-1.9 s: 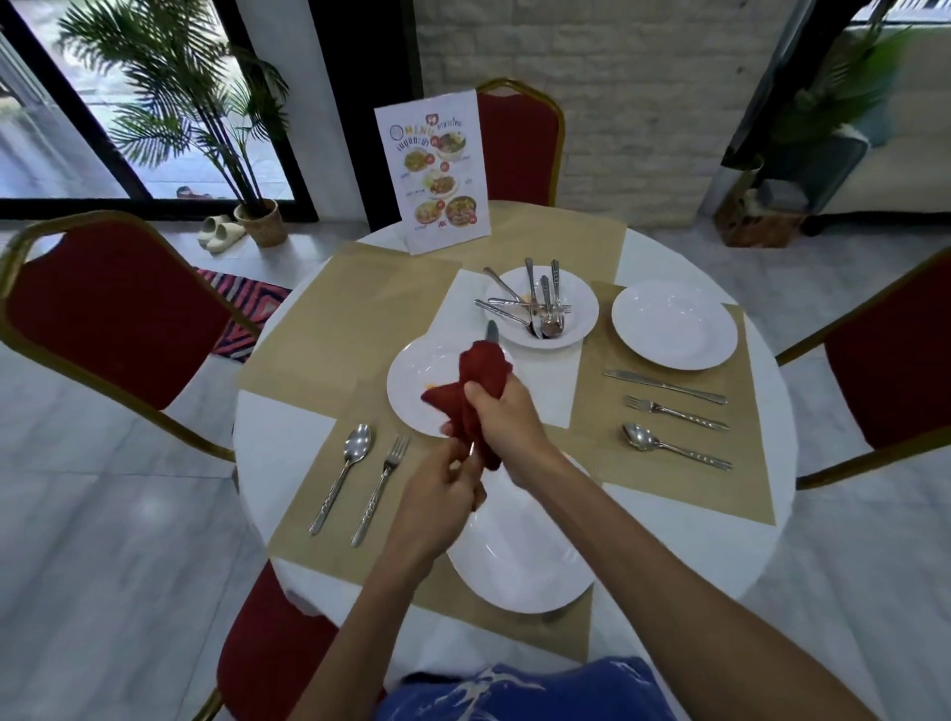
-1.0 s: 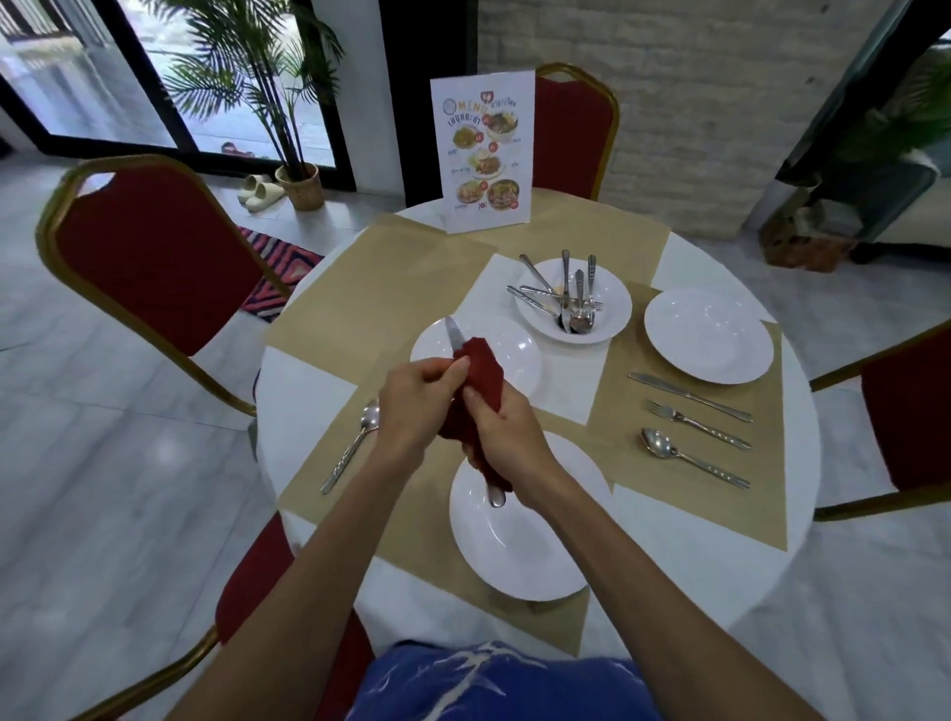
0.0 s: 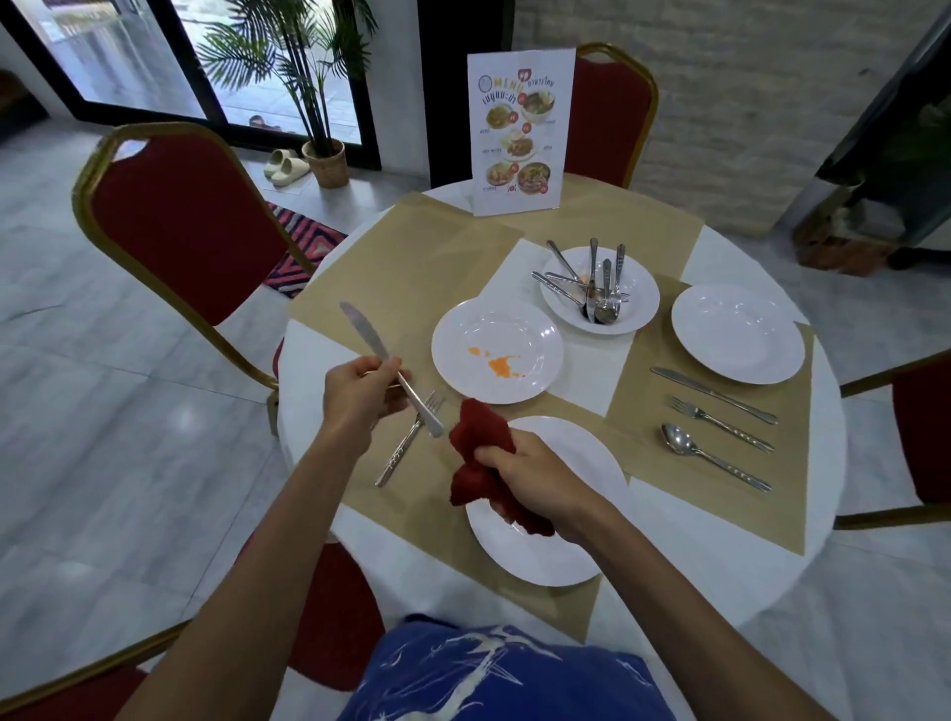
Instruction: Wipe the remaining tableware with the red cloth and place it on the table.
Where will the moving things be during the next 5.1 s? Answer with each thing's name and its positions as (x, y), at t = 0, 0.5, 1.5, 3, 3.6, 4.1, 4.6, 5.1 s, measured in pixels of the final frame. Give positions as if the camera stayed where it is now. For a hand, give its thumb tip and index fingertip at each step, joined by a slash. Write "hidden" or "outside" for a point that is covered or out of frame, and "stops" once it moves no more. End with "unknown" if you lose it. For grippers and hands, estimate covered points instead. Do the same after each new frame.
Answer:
red cloth: (483, 455) (512, 430) (531, 447) (579, 448) (626, 328) (559, 367) (623, 378) (605, 441)
silver table knife: (394, 370) (430, 481) (459, 456) (457, 483) stops
white plate: (498, 349) (498, 349) (498, 349) (501, 342) (506, 343) (618, 402) (710, 441) (693, 445)
left hand: (401, 365)/(400, 375) (426, 487)/(432, 477) (452, 456)/(457, 451) (478, 378)/(465, 383) (436, 375)/(442, 362) (489, 366)/(499, 368) (543, 379)/(539, 379) (519, 375)/(520, 389)
right hand: (481, 451)/(479, 460) (510, 424)/(506, 437) (528, 433)/(523, 440) (598, 407)/(570, 419) (636, 298)/(613, 332) (549, 366)/(552, 373) (635, 413)/(622, 386) (621, 470)/(605, 446)

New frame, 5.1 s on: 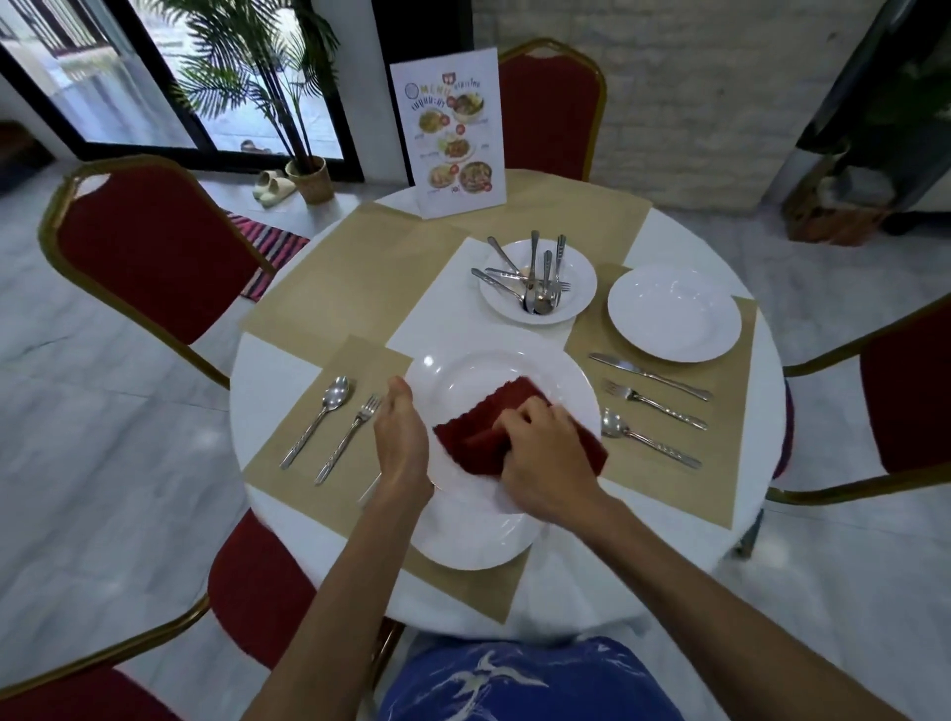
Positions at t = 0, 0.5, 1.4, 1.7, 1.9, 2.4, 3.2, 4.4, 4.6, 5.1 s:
red cloth: (498, 425) (518, 426) (510, 474) (492, 418) (528, 433) (563, 395) (505, 465) (429, 370) (419, 319) (374, 293)
white plate: (499, 418) (490, 414) (508, 425) (555, 424) (493, 418) (530, 443) (483, 374) (377, 324) (349, 314) (326, 301)
left hand: (395, 367)/(419, 380) (400, 355)/(430, 367) (418, 359)/(441, 386) (449, 361)/(473, 387) (399, 353)/(425, 373) (435, 365)/(455, 398) (392, 347)/(418, 376) (315, 359)/(317, 349) (301, 347)/(303, 340) (274, 330)/(280, 336)
right hand: (510, 452)/(500, 430) (523, 451)/(525, 440) (519, 478)/(508, 462) (475, 408)/(489, 409) (526, 421)/(534, 409) (572, 388)/(587, 368) (483, 440)/(483, 446) (408, 365)/(414, 371) (406, 328)/(407, 330) (360, 305)/(369, 294)

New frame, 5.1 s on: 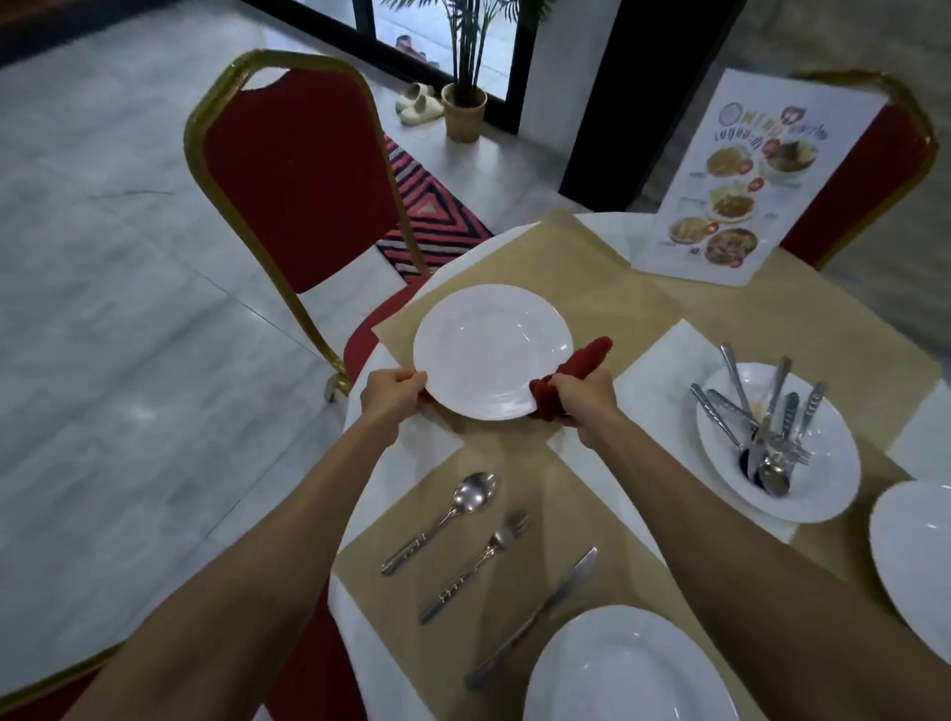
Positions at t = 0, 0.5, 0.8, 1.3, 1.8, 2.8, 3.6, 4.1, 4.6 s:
red cloth: (568, 379) (555, 378) (573, 386) (658, 485) (814, 571) (843, 600) (862, 587) outside (891, 645)
silver spoon: (722, 424) (722, 424) (722, 424) (722, 424) (722, 424) (728, 454) (819, 575) (929, 664) (912, 675)
left hand: (424, 373)/(427, 380) (417, 363)/(416, 366) (413, 365)/(418, 375) (603, 418)/(598, 422) (763, 473)/(754, 484) (734, 463)/(710, 466) (813, 578)/(805, 601) (909, 656)/(864, 669) (910, 601)/(866, 597)
right hand: (546, 391)/(557, 374) (540, 385)/(547, 375) (571, 387)/(576, 378) (677, 458)/(674, 456) (848, 541)/(827, 534) (880, 595)/(849, 573) (866, 568)/(864, 542) outside (922, 624)/(891, 603)

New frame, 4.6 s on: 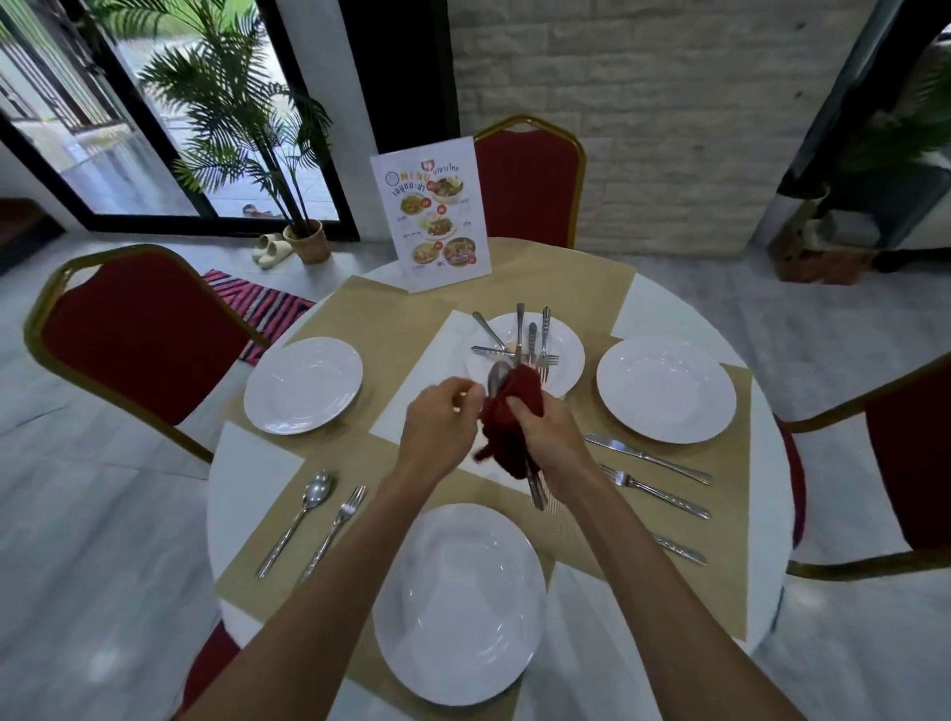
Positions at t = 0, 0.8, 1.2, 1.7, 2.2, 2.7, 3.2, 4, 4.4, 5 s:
red cloth: (510, 421) (458, 434) (448, 304) (405, 301) (411, 304) (432, 298) (486, 329) (568, 365) (551, 328) (484, 344)
silver spoon: (514, 428) (435, 368) (410, 318) (374, 292) (380, 301) stops
silver table knife: (519, 330) (519, 330) (519, 330) (519, 330) (519, 330) (519, 330) (519, 330) (516, 338) (500, 290) (496, 326)
left hand: (476, 385)/(478, 399) (447, 388)/(452, 386) (390, 326)/(406, 322) (356, 291)/(359, 282) (378, 300)/(369, 288) (378, 306)/(371, 289) (445, 320)/(461, 312) (520, 309)/(510, 314) (493, 255)/(491, 267) (488, 292)/(484, 309)
right hand: (511, 399)/(504, 398) (459, 407)/(446, 406) (450, 283)/(435, 293) (399, 295)/(407, 293) (411, 292)/(420, 292) (433, 284)/(435, 284) (491, 305)/(488, 309) (585, 333)/(566, 348) (570, 308)/(551, 317) (485, 306)/(471, 320)

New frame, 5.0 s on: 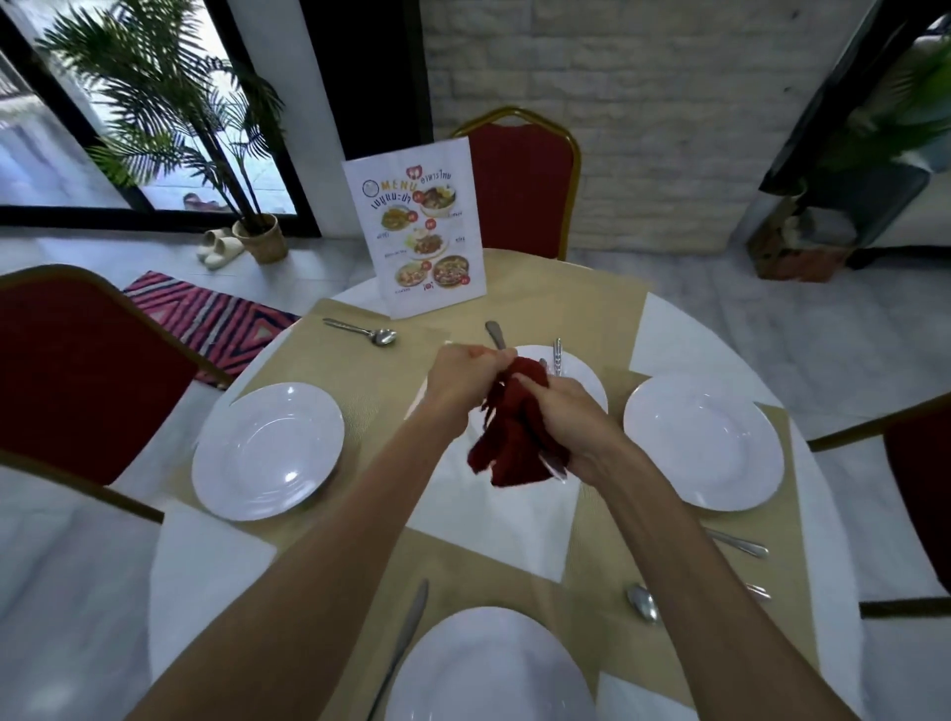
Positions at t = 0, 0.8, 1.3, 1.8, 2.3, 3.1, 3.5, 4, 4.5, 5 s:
red cloth: (516, 428) (528, 501) (545, 506) (545, 551) (536, 560) (521, 477) (581, 428) (428, 415) (365, 407) (385, 404)
silver table knife: (523, 394) (497, 417) (558, 486) (551, 520) (503, 462) (504, 504) (490, 452) (359, 394) (322, 382) (335, 381)
left hand: (512, 352)/(508, 374) (481, 393)/(481, 398) (506, 452)/(504, 441) (524, 446)/(517, 470) (510, 448)/(530, 477) (504, 498)/(510, 540) (452, 445)/(423, 495) (351, 387)/(344, 387) (329, 371)/(324, 373) (338, 380)/(319, 385)
right hand: (513, 376)/(496, 396) (552, 456)/(515, 463) (542, 456)/(522, 468) (534, 493)/(511, 505) (527, 504)/(500, 521) (511, 456)/(508, 455) (606, 395)/(573, 404) (407, 395)/(408, 400) (361, 387)/(360, 389) (386, 383)/(388, 392)

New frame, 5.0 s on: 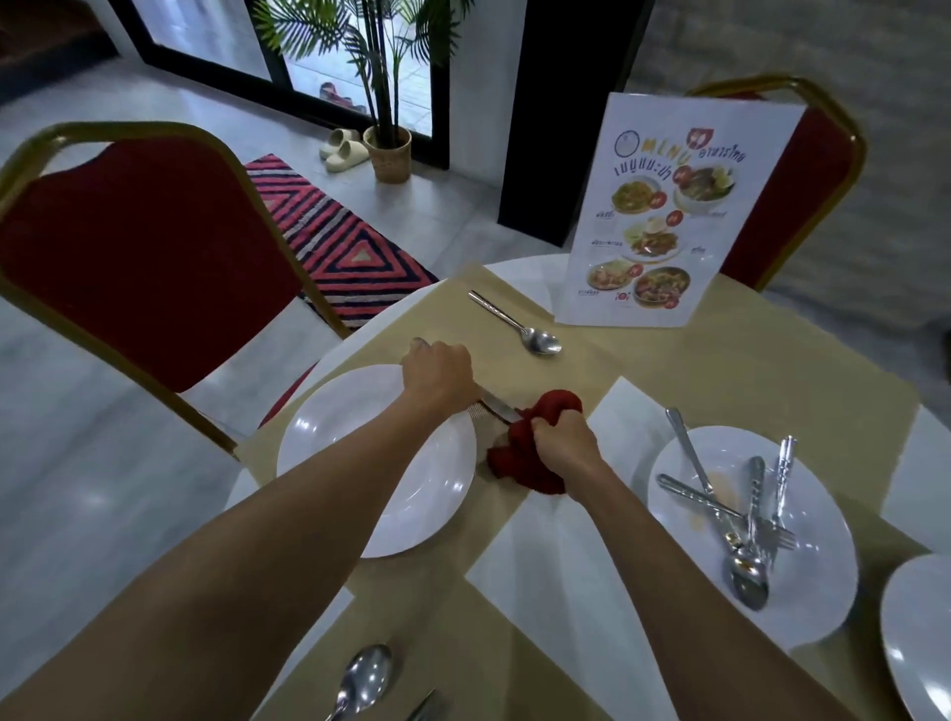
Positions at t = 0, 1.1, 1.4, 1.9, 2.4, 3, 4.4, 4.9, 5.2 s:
red cloth: (532, 443) (577, 473) (584, 469) (724, 568) outside (793, 616) (841, 625) (893, 689) outside
silver fork: (725, 511) (725, 511) (725, 511) (725, 511) (715, 508) (827, 657) outside outside outside
left hand: (478, 386)/(453, 383) (470, 384)/(458, 379) (493, 379)/(474, 369) (651, 451)/(655, 463) (668, 497)/(653, 481) (836, 702)/outside outside outside outside
right hand: (542, 416)/(540, 428) (589, 440)/(581, 446) (595, 431)/(586, 434) (759, 524)/(740, 512) (919, 703)/(897, 674) (848, 621)/(809, 600) (916, 608)/(885, 584) outside/(921, 654) outside

